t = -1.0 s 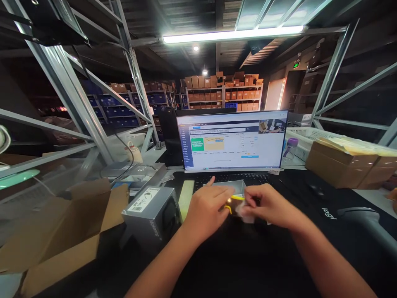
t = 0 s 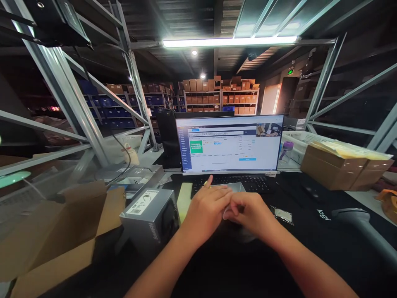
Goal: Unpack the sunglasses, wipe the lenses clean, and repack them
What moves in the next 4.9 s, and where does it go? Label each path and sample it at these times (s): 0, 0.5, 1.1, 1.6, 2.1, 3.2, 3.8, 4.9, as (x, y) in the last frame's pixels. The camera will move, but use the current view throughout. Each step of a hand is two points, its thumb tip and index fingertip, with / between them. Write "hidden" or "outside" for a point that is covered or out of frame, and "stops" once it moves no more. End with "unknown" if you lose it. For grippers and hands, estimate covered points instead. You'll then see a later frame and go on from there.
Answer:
yellow-framed sunglasses: (225, 210) (225, 181) (237, 185) (231, 181) (242, 202) (237, 180) (233, 194) (229, 202)
white cleaning wipe: (228, 212) (233, 198) (242, 211) (233, 196) (257, 188) (224, 191) (241, 178) (239, 207)
left hand: (222, 201)/(236, 193) (232, 211)/(227, 186) (229, 211)/(237, 194) (226, 199)/(229, 198) (233, 205)/(240, 207) (230, 199)/(232, 193) (228, 198)/(232, 197) (225, 199)/(230, 200)
right hand: (229, 213)/(242, 215) (231, 200)/(246, 197) (236, 201)/(257, 203) (231, 194)/(247, 200) (259, 174)/(270, 183) (238, 202)/(226, 191) (252, 180)/(241, 171) (243, 213)/(254, 209)

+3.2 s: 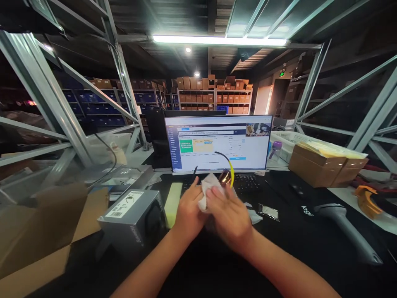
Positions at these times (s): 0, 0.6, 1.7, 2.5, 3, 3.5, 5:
yellow-framed sunglasses: (224, 180) (220, 194) (216, 203) (211, 197) (223, 201) (224, 204) (224, 214)
white cleaning wipe: (210, 191) (228, 178) (226, 207) (217, 208) (260, 177) (258, 182) (239, 210)
left hand: (216, 199)/(218, 193) (215, 199)/(219, 197) (213, 200)/(217, 200) (214, 200)/(218, 202) (207, 197)/(213, 201) (207, 199)/(215, 203) (214, 204)/(219, 209)
right hand: (224, 203)/(210, 192) (239, 180)/(228, 171) (230, 212)/(240, 208) (226, 212)/(233, 214) (255, 174)/(270, 176) (259, 173)/(262, 175) (241, 218)/(242, 224)

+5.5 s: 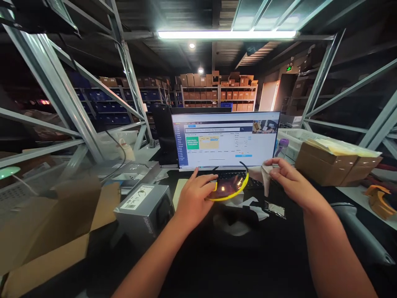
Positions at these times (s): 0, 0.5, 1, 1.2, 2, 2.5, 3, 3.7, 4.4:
yellow-framed sunglasses: (226, 187) (215, 177) (216, 179) (215, 178) (220, 181) (223, 184) (221, 183) (211, 177) (212, 177)
white cleaning wipe: (266, 178) (230, 192) (240, 188) (241, 198) (234, 195) (232, 195) (233, 202) (229, 197) (226, 185)
left hand: (211, 190)/(217, 192) (216, 188)/(212, 190) (216, 190)/(209, 196) (215, 190)/(209, 195) (223, 195)/(215, 197) (226, 196)/(222, 196) (225, 196)/(219, 196) (214, 189)/(209, 193) (210, 190)/(205, 193)
right hand: (271, 167)/(265, 164) (233, 189)/(236, 185) (242, 181)/(239, 182) (244, 176)/(242, 180) (243, 172)/(243, 179) (226, 190)/(228, 180) (231, 183)/(232, 177) (240, 177)/(239, 172) (233, 180)/(231, 179)

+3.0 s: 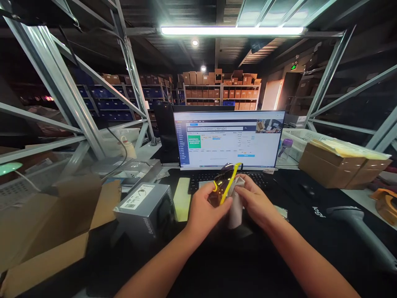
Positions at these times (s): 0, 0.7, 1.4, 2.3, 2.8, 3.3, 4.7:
yellow-framed sunglasses: (224, 185) (214, 178) (214, 178) (223, 182) (241, 198) (232, 183) (228, 183)
white cleaning wipe: (236, 205) (232, 199) (229, 187) (227, 205) (254, 187) (231, 206) (227, 201)
left hand: (228, 198)/(221, 198) (216, 191)/(211, 194) (213, 191)/(207, 195) (220, 201)/(223, 191) (231, 211)/(241, 200) (227, 204)/(231, 201) (224, 198)/(227, 198)
right hand: (235, 186)/(235, 179) (244, 179)/(243, 174) (236, 182)/(234, 181) (226, 203)/(232, 198) (247, 174)/(264, 184) (229, 199)/(250, 206) (229, 196)/(244, 203)

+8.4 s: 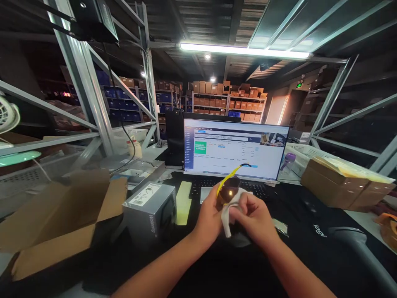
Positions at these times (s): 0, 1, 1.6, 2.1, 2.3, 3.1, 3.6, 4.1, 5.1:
yellow-framed sunglasses: (228, 190) (233, 191) (235, 199) (234, 207) (233, 210) (234, 213) (237, 215) (230, 214) (238, 198)
white cleaning wipe: (230, 213) (232, 209) (251, 199) (269, 187) (255, 211) (254, 226) (260, 230) (256, 216) (240, 217)
left hand: (236, 204)/(231, 183) (233, 207)/(229, 185) (226, 210)/(236, 187) (217, 212)/(239, 197) (220, 212)/(237, 197) (225, 207)/(235, 201) (223, 209)/(234, 200) (216, 207)/(228, 198) (227, 206)/(237, 195)
right hand: (229, 205)/(247, 213) (233, 202)/(252, 214) (250, 192)/(264, 201) (265, 191)/(288, 204) (247, 211)/(270, 216) (241, 221)/(264, 221) (255, 232)/(276, 224) (257, 220)/(277, 216) (236, 209)/(251, 214)

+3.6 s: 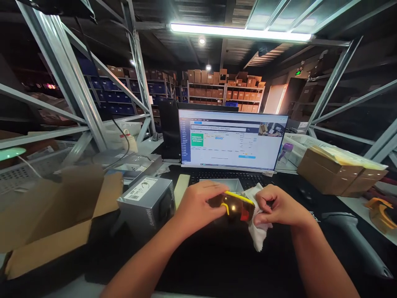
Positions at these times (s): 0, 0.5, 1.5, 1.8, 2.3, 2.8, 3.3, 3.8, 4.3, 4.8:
yellow-framed sunglasses: (235, 206) (229, 205) (236, 189) (236, 167) (241, 198) (234, 185) (241, 189) (239, 193) (232, 204) (231, 205)
white cleaning wipe: (258, 220) (255, 206) (239, 208) (239, 193) (254, 190) (227, 199) (236, 188) (255, 188) (259, 198) (253, 215)
left hand: (221, 201)/(232, 192) (214, 199)/(226, 190) (225, 197)/(235, 187) (225, 205)/(224, 185) (234, 207)/(240, 201) (227, 199)/(230, 193) (232, 200)/(237, 193) (230, 200)/(238, 200) (221, 197)/(228, 203) (221, 193)/(225, 201)
right hand: (253, 222)/(275, 213) (255, 210)/(275, 205) (234, 200)/(249, 205) (241, 189)/(256, 196) (249, 187)/(269, 194) (229, 200)/(243, 216) (241, 189)/(257, 201) (260, 174)/(265, 185) (258, 199)/(276, 202) (246, 214)/(268, 210)

